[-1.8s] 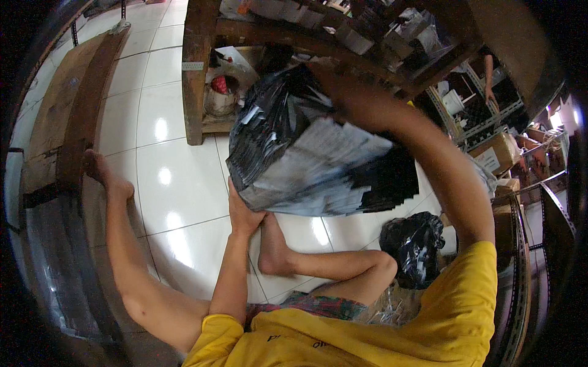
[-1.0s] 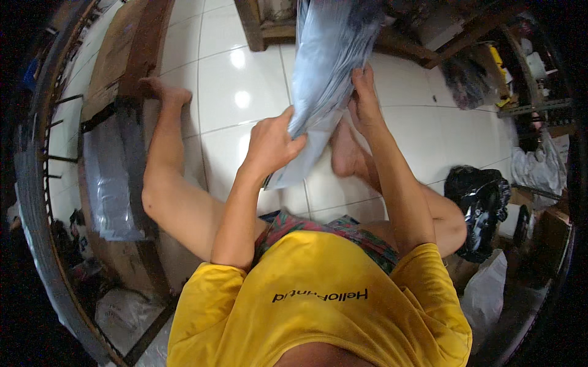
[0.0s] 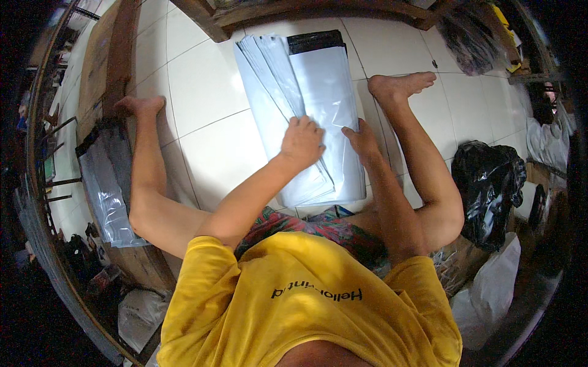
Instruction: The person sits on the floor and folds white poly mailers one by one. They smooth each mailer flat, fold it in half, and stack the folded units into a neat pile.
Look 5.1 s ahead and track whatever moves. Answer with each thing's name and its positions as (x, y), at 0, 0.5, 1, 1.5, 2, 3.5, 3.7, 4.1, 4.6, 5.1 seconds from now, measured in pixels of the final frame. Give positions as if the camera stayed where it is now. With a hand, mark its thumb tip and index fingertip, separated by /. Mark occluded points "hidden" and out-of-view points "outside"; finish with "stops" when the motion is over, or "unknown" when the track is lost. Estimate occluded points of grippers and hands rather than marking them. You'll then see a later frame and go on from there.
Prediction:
stack of white poly mailers: (308, 117) (292, 126) (295, 125) (286, 123) (283, 122) (280, 123) (279, 118) (294, 120) (278, 125) (279, 121)
left hand: (321, 146)/(315, 137) (244, 126)/(211, 119) (241, 121)/(231, 117) (236, 132)/(236, 126) (244, 167)/(235, 169) (215, 99)/(214, 95) (213, 100)/(209, 95) (224, 120)/(224, 111) (235, 130)/(234, 126) (246, 129)/(250, 132)
right hand: (343, 129)/(350, 120) (346, 132)/(354, 115) (351, 139)/(356, 116) (341, 100)/(339, 81) (326, 75)/(320, 63) (347, 145)/(353, 141) (347, 145)/(355, 140) (371, 123)/(381, 112) (319, 117)/(332, 99) (315, 115)/(331, 95)

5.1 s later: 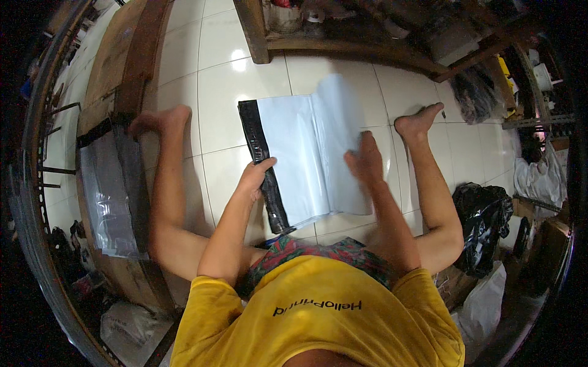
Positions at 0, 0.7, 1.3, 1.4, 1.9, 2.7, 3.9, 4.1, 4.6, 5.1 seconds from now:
stack of white poly mailers: (308, 154) (300, 149) (314, 127) (288, 127) (300, 130) (322, 130) (326, 133) (333, 137) (334, 116) (332, 123)
left hand: (275, 158)/(276, 161) (289, 148)/(282, 150) (295, 174)/(281, 144) (295, 176)/(289, 156) (301, 176)/(295, 158) (308, 184)/(296, 148) (317, 184)/(286, 135) (316, 182)/(287, 134) (313, 166)/(286, 116) (318, 181)/(298, 134)
right hand: (342, 153)/(357, 136) (314, 132)/(328, 121) (359, 140)/(365, 62) (271, 177)/(282, 71) (264, 182)/(266, 77) (305, 121)/(317, 32) (247, 81)/(267, 4) (237, 94)/(251, 11) (254, 206)/(231, 91) (274, 188)/(266, 69)

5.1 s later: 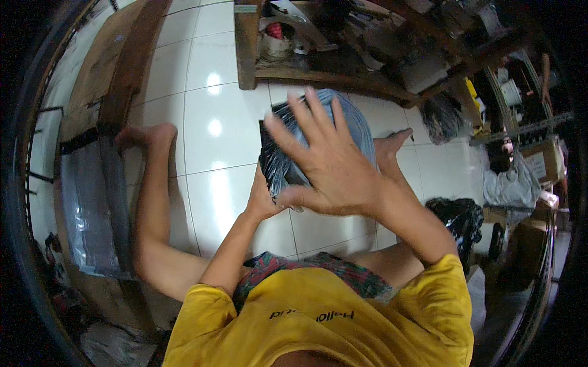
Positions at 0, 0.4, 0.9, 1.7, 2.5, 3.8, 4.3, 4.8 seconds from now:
stack of white poly mailers: (314, 147) (324, 132) (314, 155) (305, 150) (306, 148) (277, 172) (279, 172) (298, 173)
left hand: (296, 201)/(277, 157) (285, 205)/(272, 166) (287, 202)/(270, 160) (288, 200)/(278, 163) (280, 195)/(274, 175) (245, 175)/(241, 175) (244, 179)/(239, 175) (243, 177)/(236, 171)
right hand: (277, 200)/(274, 99) (238, 206)/(222, 111) (278, 83)/(299, 23) (310, 174)/(317, 79) (299, 87)/(322, 13) (316, 165)/(329, 155) (292, 188)/(284, 177) (357, 168)/(367, 158)

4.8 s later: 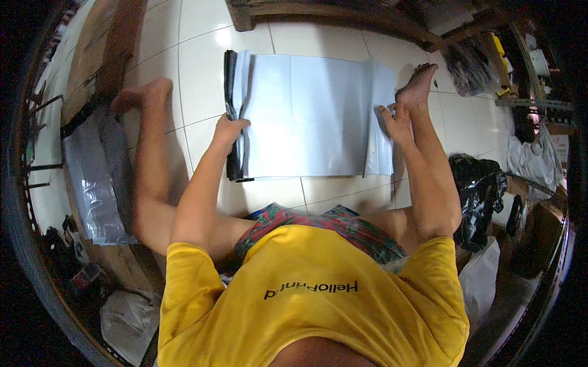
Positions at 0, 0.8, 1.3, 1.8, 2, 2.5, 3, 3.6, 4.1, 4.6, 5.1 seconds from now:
left hand: (249, 121)/(242, 116) (243, 125)/(231, 116) (251, 124)/(227, 115) (268, 176)/(274, 155) (271, 176)/(278, 158) (271, 177)/(274, 161) (270, 170)/(271, 161) (280, 192)/(283, 173) (277, 191)/(280, 173) (265, 189)/(265, 181) (274, 181)/(275, 174)
right hand: (377, 112)/(388, 103) (363, 130)/(367, 114) (380, 119)/(394, 116) (308, 170)/(301, 151) (297, 172)/(289, 160) (300, 170)/(295, 164) (298, 171)/(294, 163) (295, 168)/(293, 163) (299, 171)/(294, 166) (301, 175)/(295, 166) (302, 177)/(297, 170)

